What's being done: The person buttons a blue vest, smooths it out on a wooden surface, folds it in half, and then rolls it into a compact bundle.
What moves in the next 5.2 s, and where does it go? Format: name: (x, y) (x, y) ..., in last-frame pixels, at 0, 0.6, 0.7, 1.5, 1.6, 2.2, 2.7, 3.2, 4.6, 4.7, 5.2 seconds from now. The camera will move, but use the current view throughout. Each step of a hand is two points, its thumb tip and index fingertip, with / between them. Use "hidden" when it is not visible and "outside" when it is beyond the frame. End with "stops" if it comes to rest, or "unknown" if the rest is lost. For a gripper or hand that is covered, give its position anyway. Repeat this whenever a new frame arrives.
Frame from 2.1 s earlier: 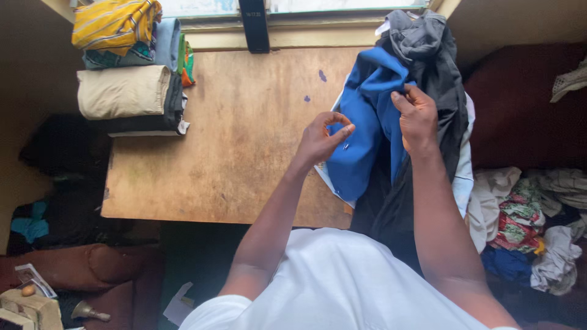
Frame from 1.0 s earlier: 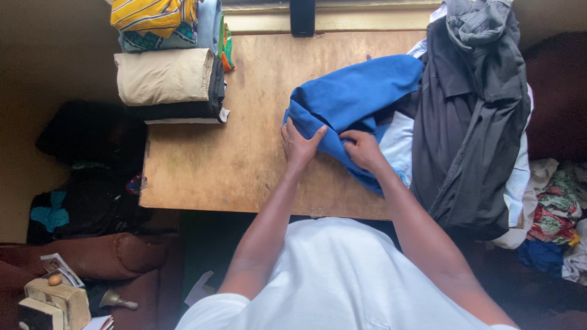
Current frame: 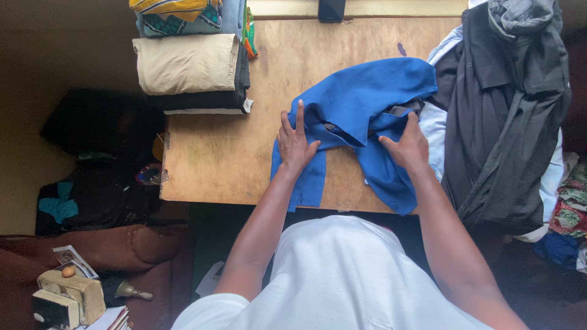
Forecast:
blue vest: (353, 119) (345, 120) (342, 118) (339, 124) (341, 123) (335, 125) (327, 128) (355, 141) (324, 140) (326, 139) (325, 145)
left hand: (317, 142)/(298, 105) (277, 120)/(251, 118) (286, 128)/(253, 117) (288, 124)/(286, 114) (285, 117)/(283, 112) (258, 85)/(252, 84) (344, 157)/(340, 138) (323, 177)/(315, 174) (343, 138)/(322, 133) (346, 136)/(311, 126) (317, 128)/(314, 120)
right hand: (383, 138)/(413, 113) (437, 113)/(455, 101) (431, 116)/(442, 100) (395, 125)/(411, 114) (391, 120)/(391, 113) (398, 130)/(400, 126) (389, 145)/(396, 134) (487, 84)/(493, 101) (376, 168)/(395, 148) (374, 164)/(394, 144) (342, 197)/(334, 183)

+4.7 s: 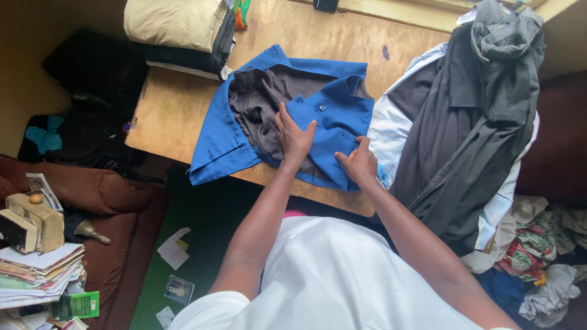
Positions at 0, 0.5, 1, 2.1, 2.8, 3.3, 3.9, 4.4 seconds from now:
blue vest: (293, 121) (289, 124) (291, 123) (299, 119) (306, 99) (292, 89) (298, 109) (290, 108)
left hand: (313, 121)/(280, 104) (284, 107)/(290, 102) (296, 140)/(289, 104) (277, 60)/(267, 57) (274, 22)/(271, 20) (268, 76)/(266, 67) (258, 134)/(252, 112) (229, 145)/(217, 128)
right hand: (337, 155)/(360, 140) (289, 175)/(284, 159) (348, 99)/(358, 94) (369, 42)/(371, 34) (364, 40)/(370, 33) (319, 97)/(327, 82) (331, 123)/(353, 106) (300, 127)/(313, 110)

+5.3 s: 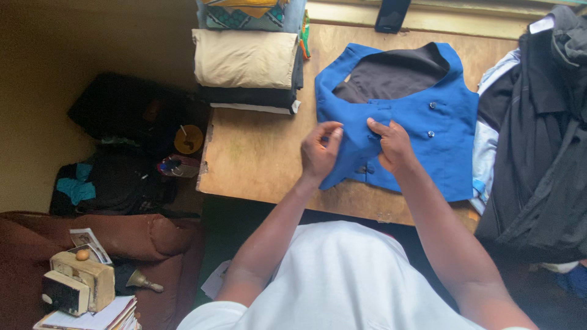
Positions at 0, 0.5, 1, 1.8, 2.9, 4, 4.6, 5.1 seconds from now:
blue vest: (396, 121) (402, 122) (390, 117) (395, 114) (382, 115) (387, 119) (386, 116) (383, 113)
left hand: (343, 133)/(344, 128) (347, 102)/(324, 97) (346, 102)/(331, 96) (384, 122)/(370, 128) (330, 126)/(325, 129) (340, 122)/(322, 116) (343, 110)/(336, 114) (344, 109)/(341, 108)
right hand: (373, 117)/(366, 115) (435, 107)/(433, 99) (422, 117)/(424, 113) (387, 134)/(386, 122) (376, 139)/(372, 134) (334, 145)/(338, 136) (353, 115)/(359, 107) (352, 111)/(352, 108)

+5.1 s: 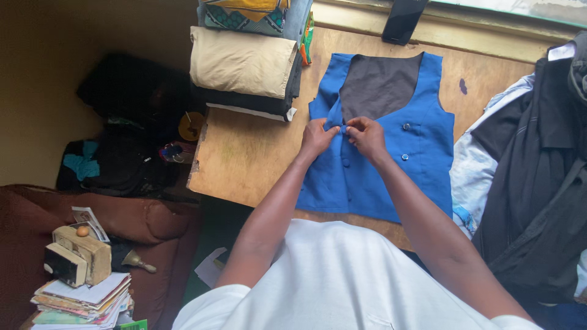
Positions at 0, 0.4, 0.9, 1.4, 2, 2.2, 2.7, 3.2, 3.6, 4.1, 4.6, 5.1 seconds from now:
left hand: (338, 127)/(335, 125) (336, 125)/(335, 125) (333, 115)/(325, 137) (333, 126)/(337, 130) (333, 129)/(341, 125) (336, 130)/(344, 127) (341, 132)/(343, 126) (339, 131)/(339, 126) (340, 133)/(343, 125) (347, 136)/(341, 128) (348, 152)/(333, 141) (324, 147)/(323, 147)
right hand: (347, 130)/(348, 126) (351, 127)/(349, 125) (352, 126)/(350, 126) (352, 126)/(350, 125) (352, 125)/(349, 126) (343, 122)/(344, 129) (350, 126)/(345, 127) (342, 128)/(345, 135) (352, 127)/(346, 127) (350, 127)/(348, 127) (365, 148)/(360, 148) (330, 193)/(325, 183)

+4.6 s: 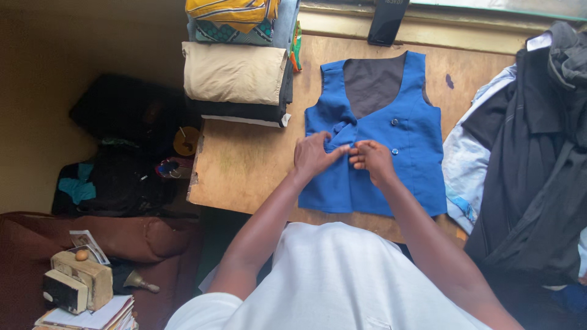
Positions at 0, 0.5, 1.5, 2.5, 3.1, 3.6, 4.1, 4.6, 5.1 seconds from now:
left hand: (344, 147)/(329, 137) (321, 145)/(319, 145) (330, 159)/(318, 150) (335, 161)/(327, 152) (320, 152)/(327, 151) (334, 158)/(335, 151) (333, 158)/(336, 152) (338, 160)/(337, 156) (341, 162)/(341, 157)
right hand: (361, 143)/(356, 144) (330, 189)/(325, 179) (342, 160)/(343, 152) (342, 157)/(343, 154) (343, 157)/(344, 153) (344, 157)/(344, 151) (349, 150)/(343, 158) stops

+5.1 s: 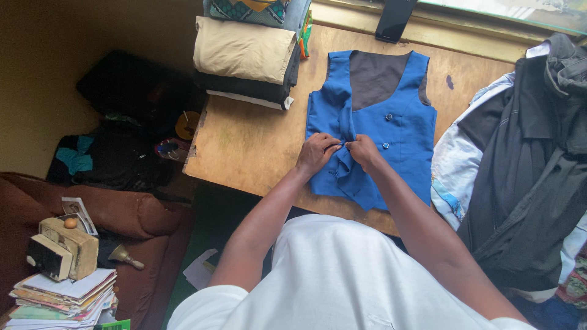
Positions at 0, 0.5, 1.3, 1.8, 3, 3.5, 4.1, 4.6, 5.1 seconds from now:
left hand: (338, 147)/(338, 142) (338, 150)/(338, 146) (343, 148)/(341, 142) (330, 138)/(327, 135) (315, 164)/(296, 154) (305, 162)/(304, 150) (317, 176)/(310, 159) (315, 178)/(308, 161) (304, 177)/(309, 169)
right hand: (345, 144)/(341, 146) (341, 142)/(339, 145) (347, 138)/(345, 139) (348, 143)/(352, 150) (322, 182)/(322, 173) (324, 187)/(325, 178) (323, 180)/(323, 176) (321, 180)/(321, 176) (324, 178)/(325, 172)

